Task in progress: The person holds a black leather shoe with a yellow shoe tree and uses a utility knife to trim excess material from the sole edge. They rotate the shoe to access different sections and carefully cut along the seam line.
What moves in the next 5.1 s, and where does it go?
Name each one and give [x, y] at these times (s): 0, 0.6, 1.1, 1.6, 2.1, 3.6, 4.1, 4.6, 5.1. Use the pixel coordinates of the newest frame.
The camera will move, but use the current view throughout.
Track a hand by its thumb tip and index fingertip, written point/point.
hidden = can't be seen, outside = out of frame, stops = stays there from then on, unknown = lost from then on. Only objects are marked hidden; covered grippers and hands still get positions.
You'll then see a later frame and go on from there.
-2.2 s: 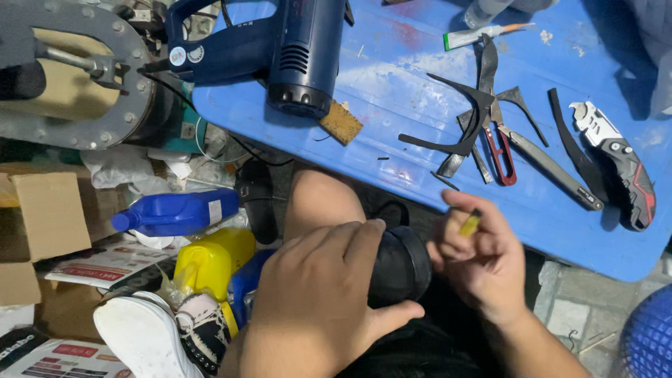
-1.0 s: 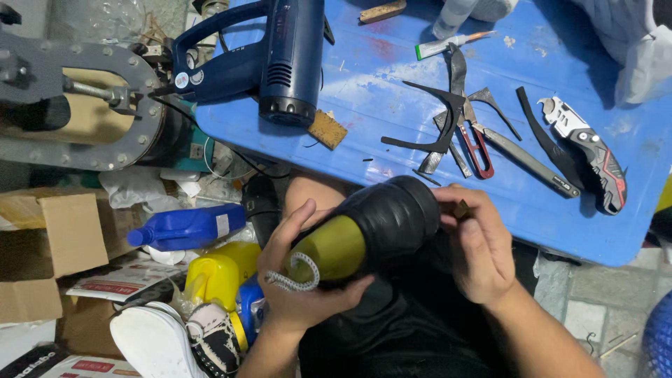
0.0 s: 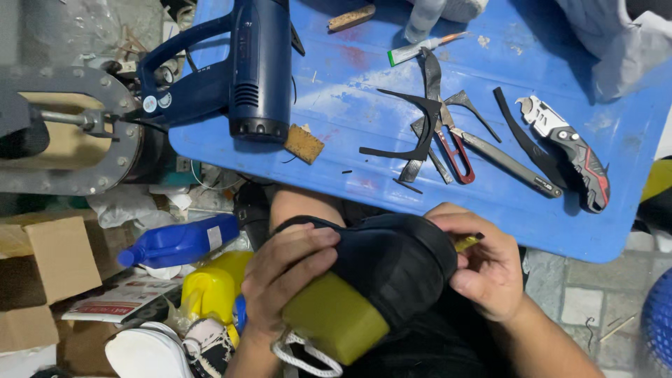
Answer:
black leather shoe with yellow shoe tree: [373, 275] [365, 249] [383, 261] [344, 252] [378, 251] [380, 153] stops
small yellow utility knife: [466, 243] [505, 270] [522, 286] [520, 270] [518, 253] [453, 111] [437, 111] [436, 118] [432, 116]
left hand: [340, 289]/[331, 249] [369, 295]/[404, 300] [373, 295]/[396, 300] [395, 337]/[439, 333] [397, 313]/[428, 321] [354, 96]/[342, 87] [356, 96]/[347, 87] [364, 99]/[364, 86] [361, 97]/[365, 84]
right hand: [457, 277]/[435, 226] [485, 287]/[461, 229] [495, 301]/[479, 243] [486, 294]/[436, 234] [530, 279]/[453, 207] [457, 123]/[456, 104] [450, 122]/[451, 105] [457, 136]/[454, 119] [458, 136]/[445, 112]

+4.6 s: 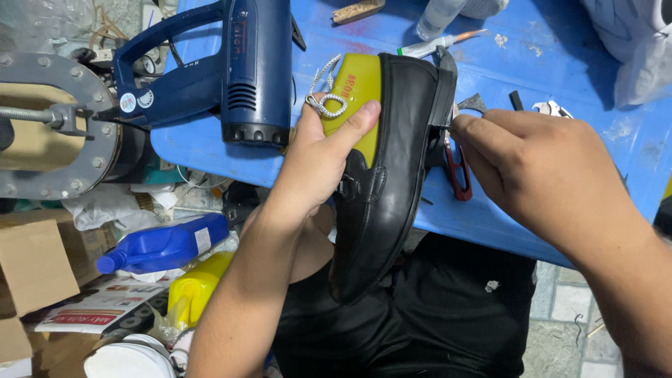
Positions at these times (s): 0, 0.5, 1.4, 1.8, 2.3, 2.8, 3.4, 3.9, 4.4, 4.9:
left hand: [370, 106]/[368, 89] [367, 104]/[370, 88] [361, 101]/[362, 83] [361, 99]/[360, 81] [362, 99]/[361, 81] stops
right hand: [468, 148]/[465, 130] [468, 147]/[455, 121] [465, 146]/[451, 120] [463, 149]/[451, 121] [463, 151]/[450, 121] [468, 152]/[449, 122] [466, 160]/[449, 125] [465, 158]/[448, 129] [463, 159]/[445, 126] [466, 165]/[449, 131]

